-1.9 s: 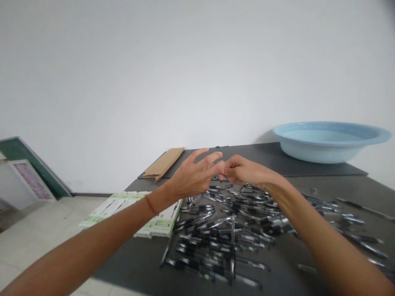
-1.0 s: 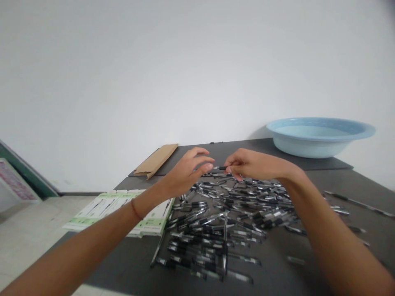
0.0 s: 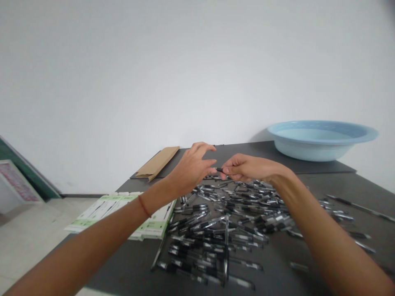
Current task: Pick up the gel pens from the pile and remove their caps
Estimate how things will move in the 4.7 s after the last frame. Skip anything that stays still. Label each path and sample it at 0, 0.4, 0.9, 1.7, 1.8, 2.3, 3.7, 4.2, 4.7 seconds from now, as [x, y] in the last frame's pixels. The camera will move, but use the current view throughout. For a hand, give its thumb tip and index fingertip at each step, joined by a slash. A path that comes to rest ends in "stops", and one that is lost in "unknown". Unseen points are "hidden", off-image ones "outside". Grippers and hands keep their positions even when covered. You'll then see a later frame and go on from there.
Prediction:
clear gel pen with black grip: [222, 170] [219, 176] [219, 177] [223, 169] [222, 168] [252, 143] [269, 141] [256, 146] [250, 153]
clear pen cap: hidden hidden hidden hidden hidden hidden hidden [186, 140] [230, 148]
left hand: [217, 172]/[215, 170] [217, 176]/[216, 178] [215, 177]/[215, 178] [220, 171]/[222, 170] [220, 169]/[222, 167] [181, 182]/[185, 178] [141, 131]/[145, 139] [184, 144]/[188, 142] [228, 150]/[231, 146]
right hand: [226, 177]/[226, 181] [228, 180]/[226, 187] [227, 180]/[228, 187] [225, 174]/[227, 180] [223, 172]/[225, 178] [249, 147]/[251, 154] [269, 144]/[267, 153] [258, 150]/[256, 160] [252, 156]/[249, 166]

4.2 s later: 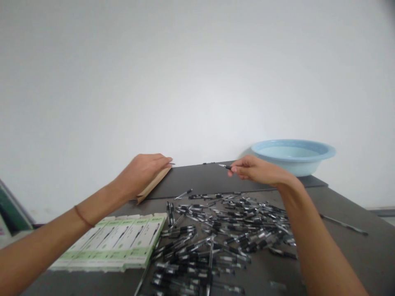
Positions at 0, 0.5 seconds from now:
clear gel pen with black grip: [230, 168] [224, 173]
clear pen cap: [172, 164] [208, 170]
left hand: [170, 168]/[174, 165] [206, 171]/[209, 168]
right hand: [230, 171]/[231, 180] [224, 176]/[224, 185]

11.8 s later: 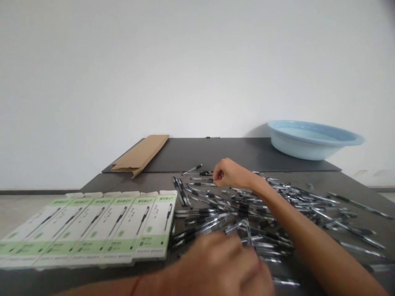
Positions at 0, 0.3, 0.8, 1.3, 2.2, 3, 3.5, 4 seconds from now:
thin black ink refill: hidden [202, 171] [174, 163] [171, 161] [163, 149] [170, 141] [150, 121] [141, 133]
clear gel pen barrel with black grip: hidden hidden hidden hidden [204, 163] [219, 168] [243, 112] [241, 122]
right hand: [218, 181]/[217, 184] [212, 175]/[210, 177] [205, 165]/[204, 164] [199, 176]/[198, 170] [205, 165]/[205, 164] [213, 183]/[219, 181] [237, 115]/[241, 116] [238, 122]/[242, 121]

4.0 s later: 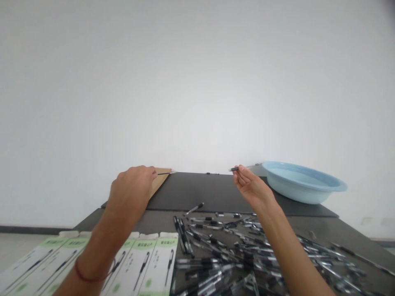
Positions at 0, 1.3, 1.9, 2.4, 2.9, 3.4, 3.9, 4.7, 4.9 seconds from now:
thin black ink refill: [163, 173] [193, 177] [193, 175] [193, 174] [194, 175] [196, 177] [193, 182] hidden hidden
clear gel pen barrel with black grip: [241, 168] [226, 174] [226, 173] [226, 174] [225, 174] [225, 174] [210, 182] [206, 194] [221, 193]
left hand: [154, 174]/[151, 182] [186, 179]/[187, 185] [187, 178]/[189, 182] [184, 176]/[186, 179] [185, 177]/[187, 180] [188, 179]/[190, 181] [201, 189]/[201, 178] [206, 200]/[205, 191] [202, 203]/[204, 198]
right hand: [239, 167]/[241, 167] [225, 173]/[228, 173] [224, 174]/[228, 173] [224, 174]/[228, 173] [222, 175]/[227, 173] [223, 173]/[226, 173] [208, 183]/[212, 182] [204, 204]/[207, 211] [219, 200]/[220, 205]

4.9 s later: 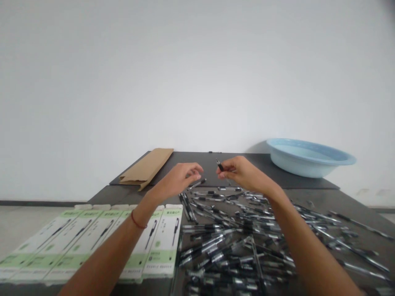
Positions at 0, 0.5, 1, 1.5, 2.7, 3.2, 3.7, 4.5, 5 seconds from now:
clear gel pen barrel with black grip: [222, 169] [245, 167] [253, 163] [253, 163] [260, 186] [256, 186] [253, 187] stops
left hand: [203, 179]/[205, 174] [216, 196]/[219, 199] [218, 207]/[216, 206] [231, 181]/[231, 179] [215, 191]/[218, 189] [213, 210]/[214, 212] [210, 213]/[212, 213] [214, 210]/[212, 212] unknown
right hand: [220, 176]/[220, 180] [243, 172]/[241, 175] [252, 169]/[250, 172] [254, 169]/[250, 174] [266, 193]/[263, 203] unknown

